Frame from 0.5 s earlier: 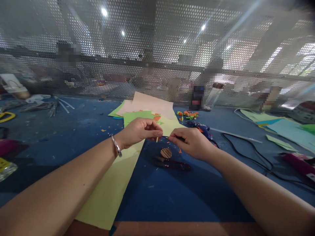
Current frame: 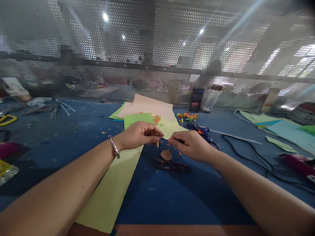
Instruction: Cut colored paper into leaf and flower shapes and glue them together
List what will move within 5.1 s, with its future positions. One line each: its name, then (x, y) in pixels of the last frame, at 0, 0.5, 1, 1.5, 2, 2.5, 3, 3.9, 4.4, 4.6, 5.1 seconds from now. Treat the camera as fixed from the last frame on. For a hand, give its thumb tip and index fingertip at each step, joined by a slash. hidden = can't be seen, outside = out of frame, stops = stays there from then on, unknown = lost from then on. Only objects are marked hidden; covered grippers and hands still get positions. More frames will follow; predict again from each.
thin blue rod tool: (166, 139) (166, 138) (166, 139) (169, 132) (170, 128) (169, 134) stops
narrow pale green paper strip: (162, 138) (161, 138) (161, 139) (158, 134) (159, 130) (161, 137) (159, 137) (162, 132) stops
left hand: (161, 141)/(164, 138) (162, 139)/(164, 138) (161, 141)/(162, 138) (161, 138)/(157, 131) (163, 135)/(158, 129) (163, 141)/(160, 133) (162, 137)/(159, 132) (163, 132)/(164, 131) (164, 137)/(162, 132) (164, 137)/(161, 131) (163, 137)/(163, 128)
right hand: (169, 141)/(171, 147) (170, 140)/(172, 146) (170, 139)/(172, 145) (173, 129)/(179, 135) (176, 124)/(177, 132) (172, 129)/(175, 137) (172, 130)/(174, 137) (175, 126)/(176, 136) (173, 130)/(175, 135) (173, 131)/(176, 136) (173, 130)/(177, 136)

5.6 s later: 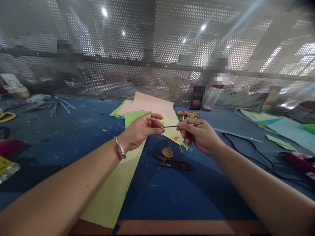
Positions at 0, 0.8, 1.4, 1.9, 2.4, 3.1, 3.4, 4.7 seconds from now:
thin blue rod tool: (173, 127) (174, 131) (177, 131) (177, 130) (177, 128) (178, 126) (179, 125) (179, 154)
narrow pale green paper strip: (163, 127) (164, 135) (167, 134) (166, 135) (163, 133) (160, 130) (157, 130) (159, 154)
left hand: (165, 131)/(162, 119) (167, 137)/(166, 133) (169, 135)/(166, 135) (169, 137)/(164, 135) (166, 135)/(161, 133) (160, 130)/(160, 127) (162, 134)/(161, 130) (162, 149)/(161, 148)
right hand: (177, 123)/(179, 131) (178, 123)/(181, 134) (178, 121)/(181, 134) (179, 121)/(182, 134) (182, 118)/(185, 132) (187, 116)/(189, 128) (187, 116)/(189, 128) (178, 141)/(178, 143)

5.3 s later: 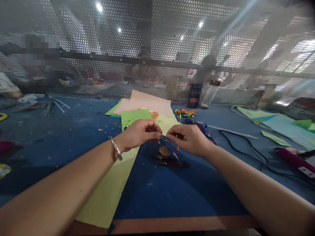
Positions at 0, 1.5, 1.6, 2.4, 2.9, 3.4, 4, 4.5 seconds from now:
narrow pale green paper strip: (163, 136) (159, 125) (159, 124) (164, 132) (165, 131) (165, 130) (164, 131) (159, 134)
left hand: (164, 135)/(162, 135) (166, 124)/(158, 123) (167, 124)/(158, 123) (167, 135)/(164, 122) (167, 133)/(163, 121) (166, 134)/(164, 121) (163, 134)/(161, 121) (154, 135)/(157, 128)
right hand: (168, 136)/(168, 139) (169, 133)/(166, 133) (169, 132)/(166, 134) (168, 136)/(163, 131) (168, 136)/(163, 130) (169, 134)/(164, 130) (169, 133)/(165, 129) (175, 127)/(173, 127)

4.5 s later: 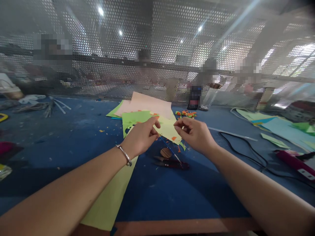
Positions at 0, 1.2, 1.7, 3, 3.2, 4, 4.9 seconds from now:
pale yellow-green paper sheet: (168, 129) (168, 129) (168, 129) (175, 129) (170, 127) (161, 113) (161, 111)
bright green cut paper sheet: (134, 119) (134, 119) (134, 119) (134, 119) (134, 116) (124, 116) (129, 115)
left hand: (156, 136)/(159, 130) (146, 128)/(154, 123) (149, 128)/(153, 123) (176, 136)/(180, 125) (170, 129)/(174, 119) (152, 103)/(154, 103) (161, 142)/(162, 147)
right hand: (177, 129)/(175, 129) (170, 141)/(172, 145) (184, 136)/(186, 139) (204, 132)/(202, 130) (203, 132)/(202, 130) (203, 132)/(201, 128) (191, 137)/(194, 140)

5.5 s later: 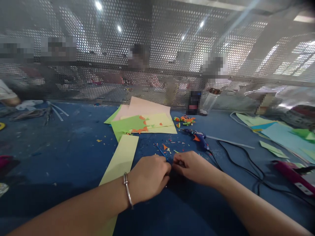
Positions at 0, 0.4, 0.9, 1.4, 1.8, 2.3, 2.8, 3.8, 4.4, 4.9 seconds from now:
green and orange paper flower sprig: hidden hidden hidden hidden hidden (170, 123) (153, 132) (144, 129) (159, 143) (168, 147)
blue hot glue gun: (199, 138) (199, 138) (199, 138) (199, 138) (199, 138) (199, 133) (200, 139) (203, 145) stops
left hand: (168, 177)/(166, 179) (150, 143)/(152, 146) (169, 169)/(166, 172) (176, 125)/(176, 128) (186, 121)/(184, 117) (173, 114)/(175, 114) (152, 136)/(154, 134) (144, 129)/(146, 127) (159, 139)/(160, 140) (169, 151)/(170, 146)
right hand: (176, 167)/(181, 171) (178, 166)/(181, 169) (181, 168)/(182, 170) (182, 168)/(181, 169) (181, 166)/(182, 167) (199, 142)/(203, 144) (207, 151)/(209, 149) (189, 106)/(189, 111) (165, 149)/(161, 144) (171, 149)/(167, 146)

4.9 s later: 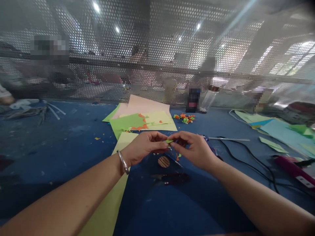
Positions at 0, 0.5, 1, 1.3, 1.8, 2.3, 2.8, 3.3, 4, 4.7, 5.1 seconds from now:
green and orange paper flower sprig: (168, 142) (170, 143) (171, 143) (171, 144) (172, 144) (174, 145) (173, 145) (172, 144) (167, 163) (171, 141) (173, 141)
left hand: (170, 145)/(170, 141) (170, 142)/(171, 149) (174, 144)/(173, 146) (175, 143)/(172, 146) (174, 145)/(174, 146) (176, 145)/(177, 149) (176, 149)/(176, 148) (176, 145)/(175, 147) (169, 160)/(168, 165) (165, 139)/(165, 137) (165, 144)/(169, 143)
right hand: (172, 144)/(168, 142) (173, 147)/(169, 142) (174, 146)/(169, 139) (174, 147)/(170, 139) (175, 146)/(170, 139) (178, 147)/(172, 144) (177, 146)/(172, 143) (178, 146)/(172, 144) (172, 164)/(166, 161) (176, 146)/(174, 142) (178, 145)/(176, 141)

